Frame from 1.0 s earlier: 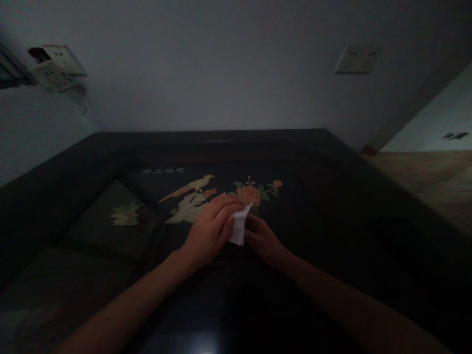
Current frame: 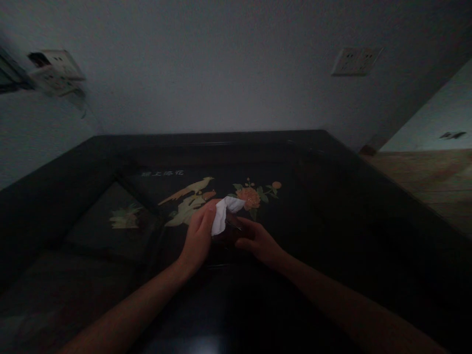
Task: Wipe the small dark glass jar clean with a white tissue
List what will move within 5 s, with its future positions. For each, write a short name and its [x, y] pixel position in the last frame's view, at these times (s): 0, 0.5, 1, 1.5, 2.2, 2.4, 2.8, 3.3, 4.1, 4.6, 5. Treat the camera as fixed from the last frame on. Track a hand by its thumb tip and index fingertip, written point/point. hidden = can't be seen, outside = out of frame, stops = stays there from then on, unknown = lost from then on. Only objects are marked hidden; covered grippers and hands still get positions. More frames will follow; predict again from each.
small dark glass jar: [231, 229] [232, 220] [229, 220] [245, 224] [230, 223] [229, 225] [246, 229] [243, 224] [245, 229] [245, 229] [231, 223]
white tissue: [224, 211] [223, 204] [223, 207] [235, 225] [224, 208] [225, 204] [238, 230] [234, 226] [234, 230] [234, 232] [225, 204]
left hand: [216, 203]/[227, 205] [220, 200]/[226, 204] [221, 201]/[228, 208] [230, 218]/[241, 209] [221, 206]/[228, 202] [218, 204]/[225, 202] [234, 225]/[246, 217] [228, 218]/[244, 211] [224, 221]/[240, 213] [228, 224]/[244, 217] [220, 208]/[228, 207]
right hand: [232, 245]/[223, 225] [240, 226]/[227, 227] [240, 227]/[231, 224] [232, 235]/[234, 221] [237, 233]/[238, 224] [236, 234]/[237, 225] [231, 236]/[236, 224] [233, 231]/[235, 223] [240, 243]/[239, 225] [234, 234]/[239, 224] [243, 228]/[242, 224]

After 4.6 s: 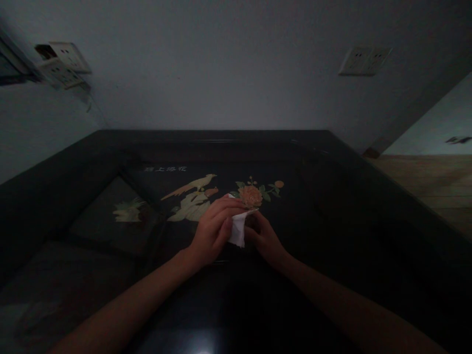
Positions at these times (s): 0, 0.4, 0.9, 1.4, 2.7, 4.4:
small dark glass jar: [249, 225] [235, 219] [238, 219] [242, 219] [235, 222] [235, 221]
white tissue: [238, 227] [229, 200] [244, 225] [232, 211] [228, 203] [228, 204]
left hand: [232, 219]/[248, 213] [224, 204]/[231, 204] [238, 223]/[252, 213] [224, 206]/[238, 204] [219, 203]/[229, 202] [216, 203]/[228, 205]
right hand: [238, 229]/[243, 221] [246, 224]/[246, 220] [240, 227]/[242, 218] [240, 225]/[244, 220] [241, 226]/[245, 221] [244, 225]/[243, 223]

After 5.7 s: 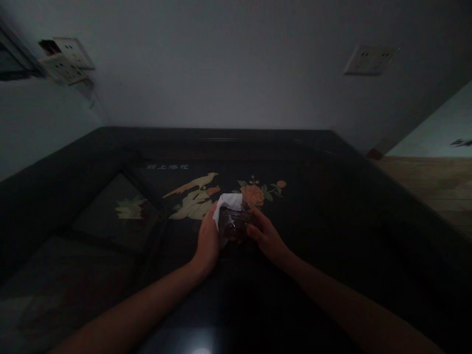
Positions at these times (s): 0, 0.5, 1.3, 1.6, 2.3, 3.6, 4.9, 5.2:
small dark glass jar: [234, 223] [234, 222] [234, 220] [232, 218] [239, 212] [245, 224] [240, 227] [239, 223]
white tissue: [227, 204] [248, 225] [228, 203] [227, 204] [226, 204] [236, 215] [232, 213] [244, 227]
left hand: [220, 206]/[228, 205] [246, 227]/[260, 219] [228, 203]/[239, 208] [227, 202]/[239, 205] [220, 200]/[226, 192] [229, 205]/[245, 198] [225, 204]/[239, 203] [241, 230]/[253, 220]
right hand: [244, 227]/[244, 221] [242, 224]/[244, 221] [247, 223]/[244, 215] [241, 221]/[246, 207] [244, 215]/[241, 204] [243, 232]/[229, 214] [239, 241]/[231, 217] [234, 238]/[232, 224]

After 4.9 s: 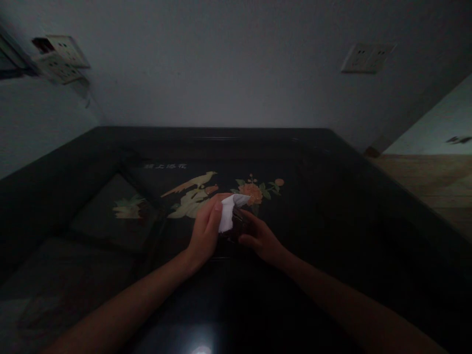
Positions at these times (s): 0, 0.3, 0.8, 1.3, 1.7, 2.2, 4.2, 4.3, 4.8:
small dark glass jar: [237, 225] [236, 221] [236, 215] [234, 220] [234, 219] [234, 218] [235, 222] [237, 222] [240, 222]
white tissue: [229, 211] [241, 225] [229, 198] [229, 201] [244, 223] [226, 198] [230, 204] [240, 222] [233, 210]
left hand: [222, 202]/[236, 201] [238, 228]/[250, 218] [222, 196]/[230, 197] [221, 196]/[234, 199] [239, 221]/[253, 215] [223, 196]/[232, 200] [219, 199]/[234, 200] [236, 215]/[248, 209] [227, 202]/[239, 204]
right hand: [236, 239]/[228, 215] [231, 236]/[229, 222] [242, 225]/[229, 212] [238, 231]/[229, 212] [234, 232]/[233, 224] [242, 228]/[229, 213] [237, 232]/[229, 216] [234, 232]/[232, 220] [238, 228]/[230, 215]

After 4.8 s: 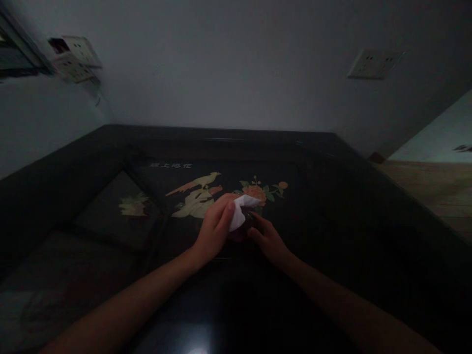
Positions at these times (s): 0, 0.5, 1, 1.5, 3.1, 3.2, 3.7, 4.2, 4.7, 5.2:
small dark glass jar: [246, 223] [240, 221] [239, 220] [238, 220] [240, 221] [242, 223] [239, 221] [236, 218] [244, 216] [262, 211]
white tissue: [240, 210] [233, 199] [250, 226] [232, 200] [234, 198] [236, 208] [249, 222] [231, 198] [223, 203] [246, 217]
left hand: [234, 202]/[245, 205] [229, 197]/[237, 203] [245, 222]/[258, 218] [231, 196]/[240, 203] [224, 199]/[236, 206] [227, 201]/[239, 206] [245, 218]/[256, 213] [229, 200]/[237, 203] [216, 198]/[222, 200] [241, 215]/[251, 204]
right hand: [244, 229]/[235, 216] [248, 231]/[233, 215] [238, 231]/[236, 224] [246, 229]/[233, 213] [248, 231]/[233, 216] [248, 233]/[233, 218] [239, 228]/[237, 223] [248, 229]/[235, 213] [258, 218]/[247, 204] [273, 198]/[255, 202]

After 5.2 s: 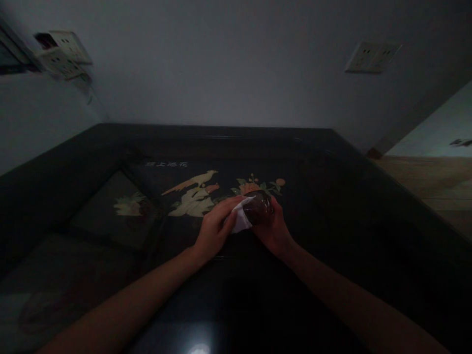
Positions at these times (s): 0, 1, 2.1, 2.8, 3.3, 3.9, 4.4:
small dark glass jar: [258, 208] [268, 207] hidden [260, 206] [261, 208] [262, 211] hidden
white tissue: [242, 215] [252, 217] [254, 223] [259, 239] [255, 222] [251, 229] [260, 232]
left hand: [237, 213]/[247, 202] [232, 221]/[258, 205] [249, 243]/[271, 211] [250, 248]/[268, 225] [248, 236]/[267, 211] [245, 241]/[253, 217] [242, 243]/[269, 216]
right hand: [269, 195]/[251, 200] [276, 194]/[257, 198] [265, 200]/[249, 206] [268, 195]/[251, 204] [260, 200]/[248, 205] [264, 197]/[248, 204] [261, 200]/[246, 208]

